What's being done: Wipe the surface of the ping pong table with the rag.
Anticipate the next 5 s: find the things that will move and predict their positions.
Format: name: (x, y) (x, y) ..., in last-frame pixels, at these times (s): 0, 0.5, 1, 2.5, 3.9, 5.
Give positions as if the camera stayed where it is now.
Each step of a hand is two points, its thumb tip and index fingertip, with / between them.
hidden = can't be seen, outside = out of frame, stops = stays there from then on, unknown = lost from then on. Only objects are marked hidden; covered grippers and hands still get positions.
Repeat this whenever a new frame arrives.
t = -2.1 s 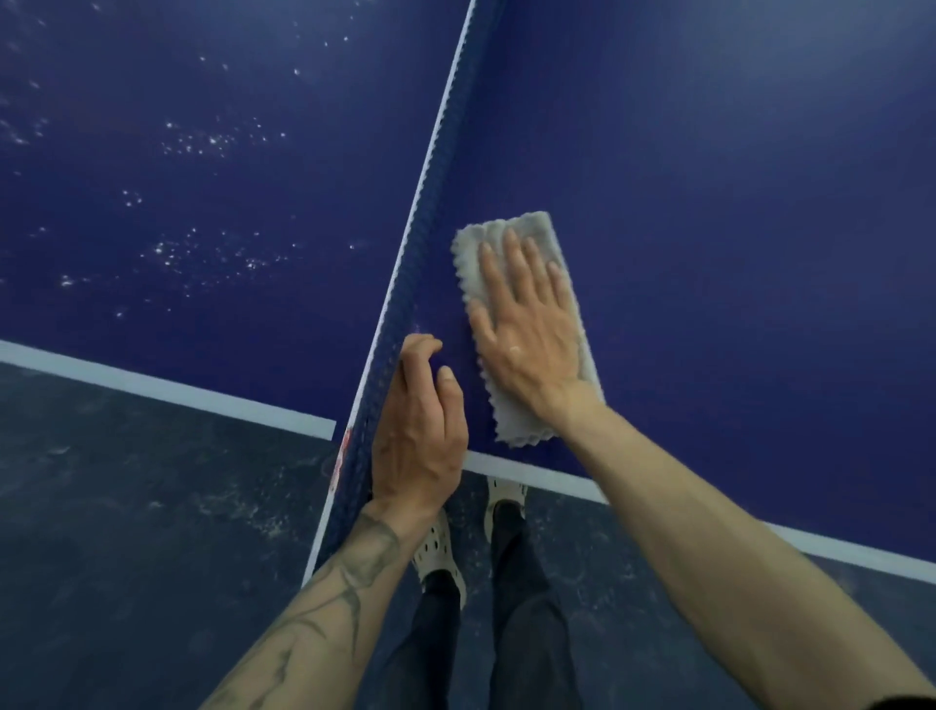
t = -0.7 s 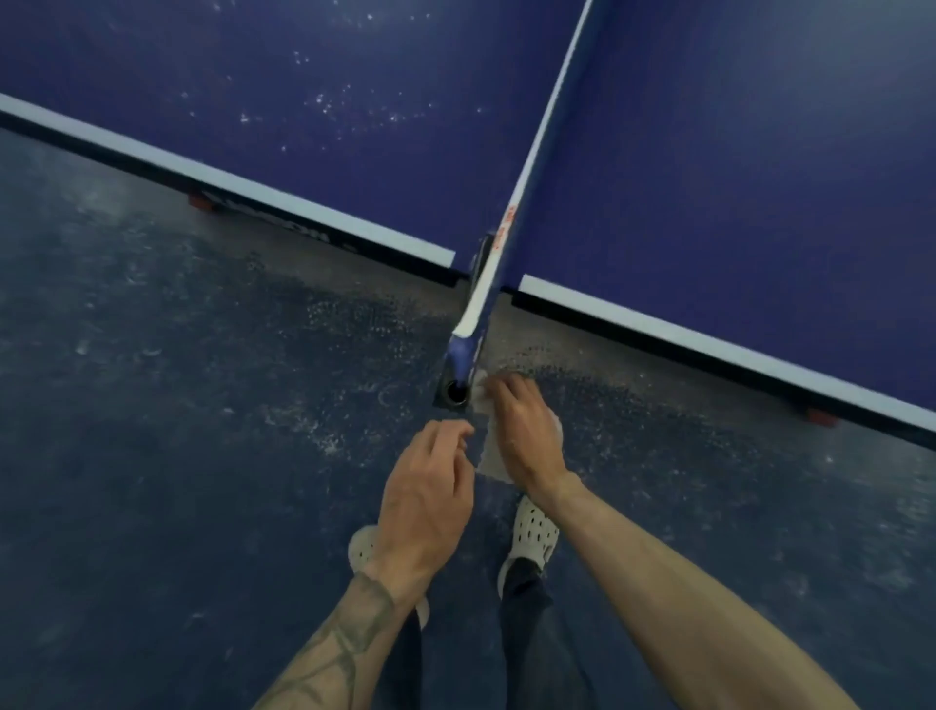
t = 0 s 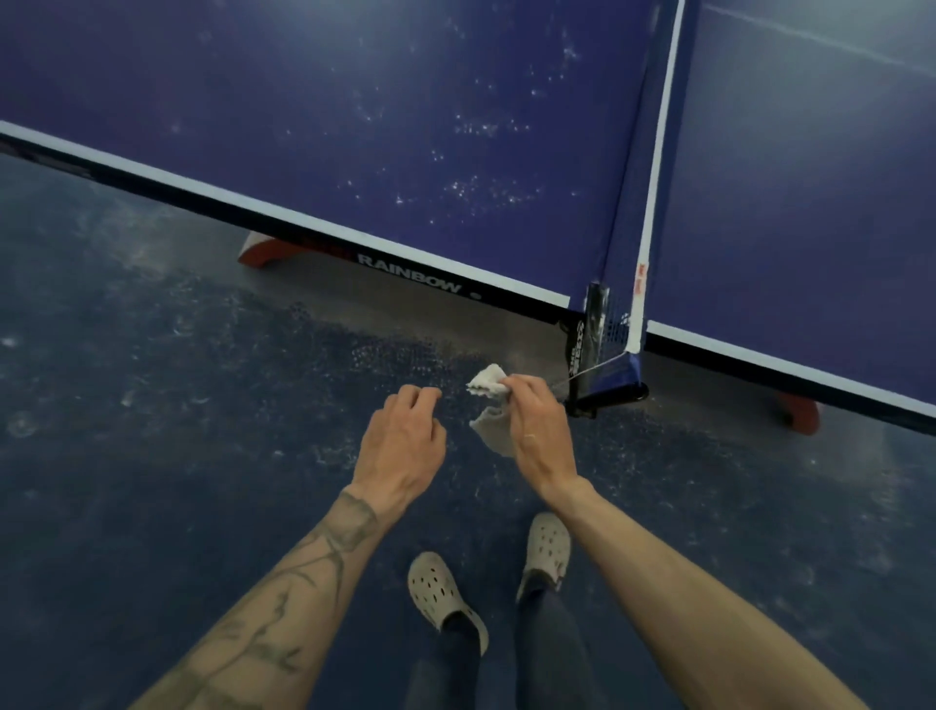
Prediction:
light grey rag: (499, 413) (509, 248) (572, 114) (614, 38) (608, 17) (559, 44)
left hand: (433, 416)/(434, 388) (469, 244)/(472, 222) (522, 105)/(528, 89) (542, 31)/(543, 18) (540, 34)/(545, 17) (504, 63)/(503, 42)
right hand: (510, 398)/(503, 384) (533, 228)/(524, 219) (603, 91)/(596, 84) (610, 9)/outside outside (537, 24)/outside

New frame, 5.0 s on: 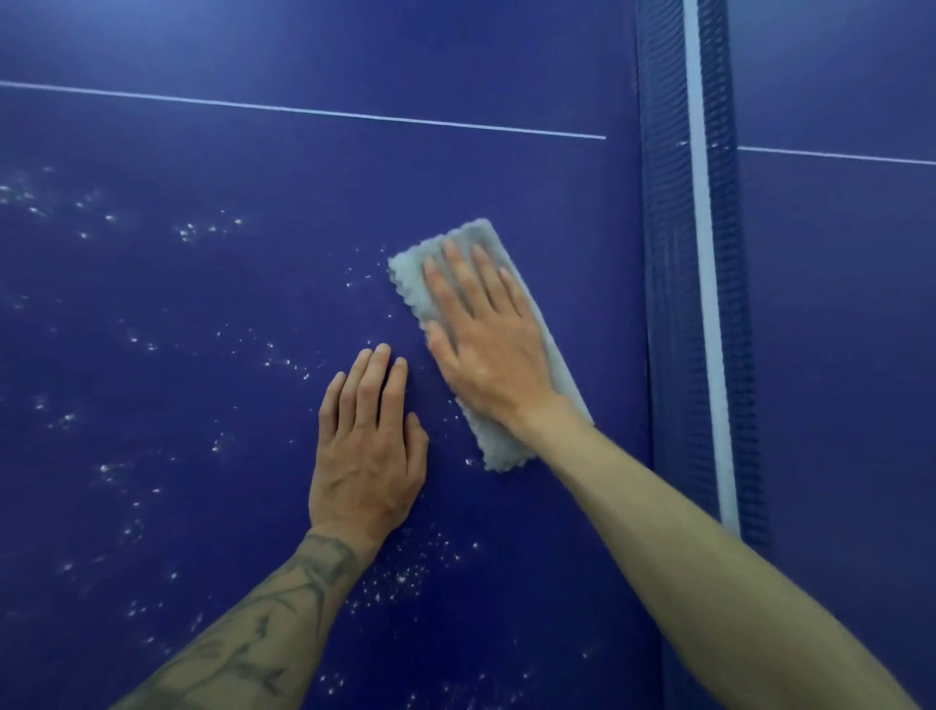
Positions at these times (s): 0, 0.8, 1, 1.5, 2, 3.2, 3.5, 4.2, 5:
light grey rag: (490, 344) (518, 346) (576, 420) (606, 435) (603, 456) (470, 524) (578, 510) (537, 585) (533, 610)
left hand: (400, 413)/(387, 361) (401, 412)/(387, 361) (405, 413)/(389, 360) (404, 412)/(391, 359) (402, 412)/(392, 362) (357, 547)/(347, 489) (358, 547)/(347, 487) (358, 546)/(346, 486) (362, 556)/(350, 500)
right hand: (439, 318)/(439, 252) (481, 300)/(503, 243) (530, 382)/(546, 318) (569, 388)/(594, 330) (570, 406)/(601, 349) (422, 487)/(436, 417) (544, 459)/(581, 401) (489, 547)/(502, 480) (490, 562)/(525, 499)

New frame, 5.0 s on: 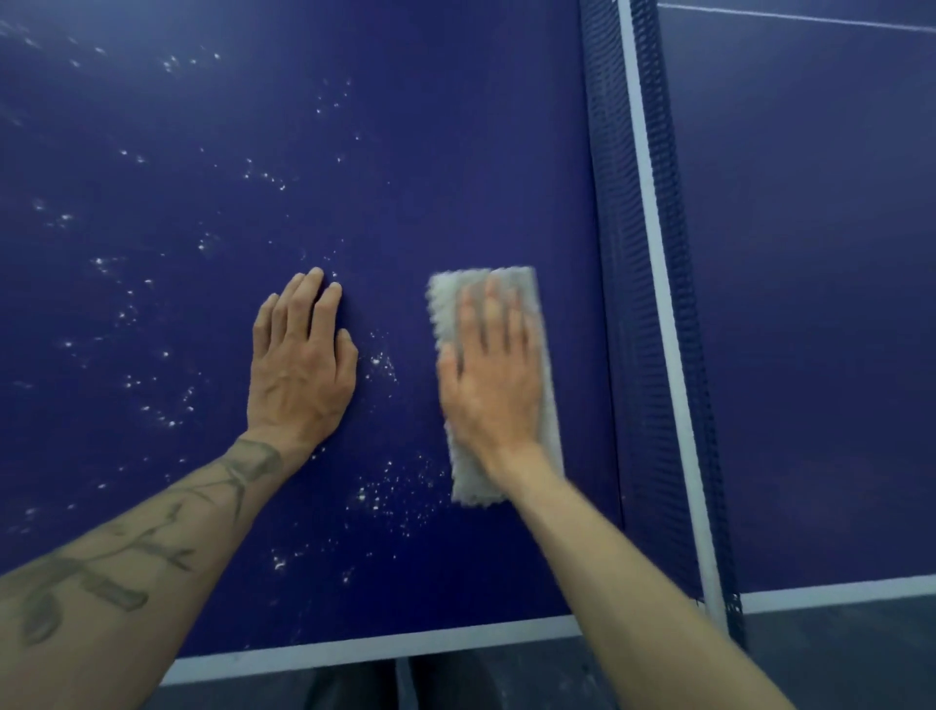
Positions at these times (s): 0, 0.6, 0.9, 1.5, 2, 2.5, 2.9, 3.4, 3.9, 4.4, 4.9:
light grey rag: (496, 385) (474, 488) (552, 442) (499, 539) (434, 572) (361, 575) (410, 505) (372, 494) (306, 481) (279, 445) (278, 403)
left hand: (337, 331)/(325, 286) (335, 438)/(321, 386) (336, 437)/(322, 386) (336, 438)/(321, 389) (267, 490)/(255, 436) (242, 512)/(234, 456) (244, 509)/(239, 452) (234, 507)/(231, 453) (168, 425)/(162, 371) (167, 428)/(163, 371) (157, 352)/(154, 316)
right hand: (455, 343)/(484, 283) (424, 459)/(432, 392) (516, 396)/(551, 341) (460, 494)/(487, 433) (398, 527)/(432, 466) (320, 537)/(343, 471) (377, 454)/(418, 398) (341, 442)/(382, 388) (278, 427)/(317, 369) (244, 393)/(277, 333) (236, 362)/(258, 299)

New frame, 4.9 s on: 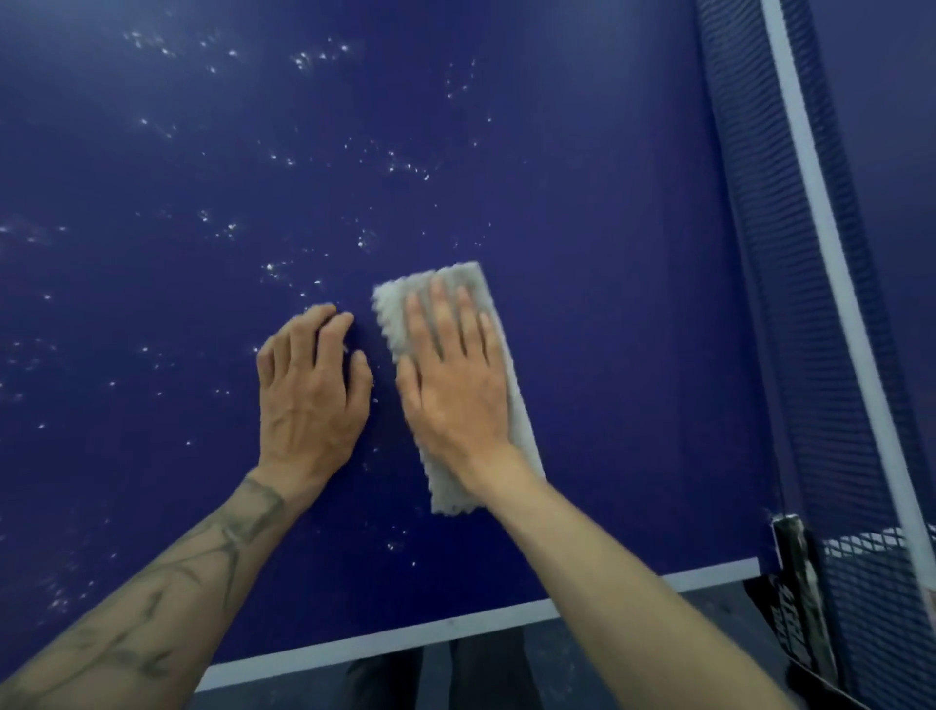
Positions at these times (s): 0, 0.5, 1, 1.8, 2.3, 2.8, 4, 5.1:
light grey rag: (458, 388) (462, 358) (454, 345) (489, 219) (454, 176) (424, 138) (428, 124) (324, 50)
left hand: (349, 349)/(336, 315) (349, 281)/(329, 235) (348, 280)/(326, 232) (348, 281)/(328, 235) (331, 222)/(304, 171) (329, 225)/(303, 175) (328, 222)/(305, 176) (242, 235)/(219, 189)
right hand: (415, 352)/(428, 290) (417, 329)/(426, 266) (409, 317)/(415, 254) (446, 174)/(474, 118) (407, 136)/(424, 74) (373, 104)/(380, 41) (381, 87)/(390, 24) (263, 4)/outside

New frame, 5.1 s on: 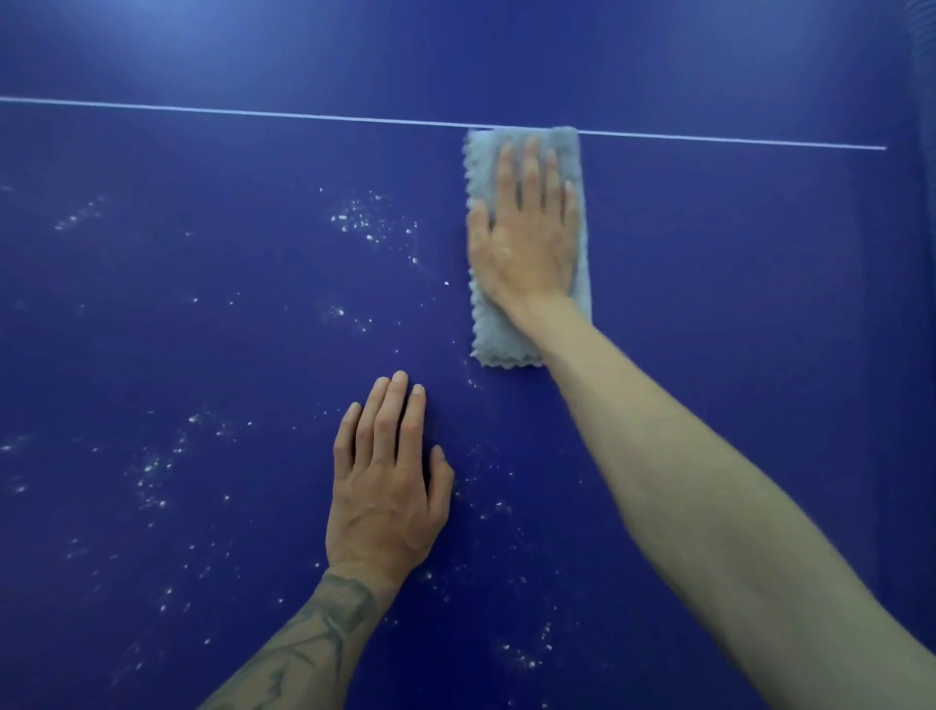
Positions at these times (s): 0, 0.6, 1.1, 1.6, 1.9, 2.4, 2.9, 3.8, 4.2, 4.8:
light grey rag: (528, 246) (493, 378) (516, 427) (525, 462) (582, 414) (571, 445) (555, 507) (615, 568) (657, 644) (613, 649)
left hand: (425, 445)/(404, 389) (422, 446)/(401, 387) (421, 445)/(401, 386) (420, 443)/(403, 387) (421, 446)/(405, 388) (419, 441)/(408, 389) (389, 603)/(364, 539) (394, 607)/(366, 543) stops
right hand: (479, 204)/(513, 142) (441, 350)/(443, 282) (463, 400)/(465, 331) (472, 435)/(474, 367) (539, 365)/(578, 305) (533, 395)/(570, 336) (508, 461)/(538, 394) (573, 515)/(607, 452) (609, 588)/(634, 520) (579, 591)/(622, 532)

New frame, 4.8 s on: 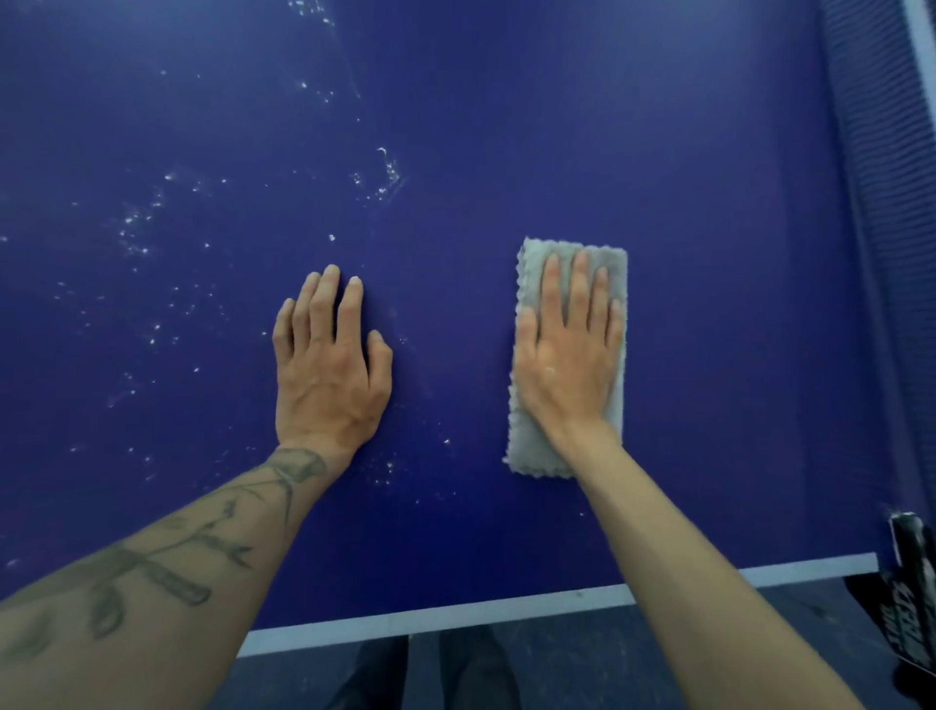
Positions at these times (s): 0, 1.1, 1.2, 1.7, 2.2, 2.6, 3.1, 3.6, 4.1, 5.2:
light grey rag: (567, 359) (573, 469) (583, 516) (544, 528) (516, 521) (418, 529) (326, 527) (304, 516) (309, 477) (410, 310)
left hand: (368, 330)/(344, 280) (380, 458)/(365, 397) (381, 458)/(364, 397) (380, 458)/(365, 397) (378, 458)/(365, 399) (332, 457)/(326, 400) (224, 428)/(216, 369) (215, 427)/(212, 369) (213, 427)/(213, 369) (216, 253)/(194, 199)
right hand: (534, 309)/(568, 254) (532, 426)/(554, 361) (535, 480)/(548, 415) (494, 496)/(507, 430) (468, 484)/(485, 420) (376, 484)/(397, 420) (284, 482)/(304, 417) (268, 467)/(288, 403) (265, 434)/(284, 368) (374, 267)/(394, 205)

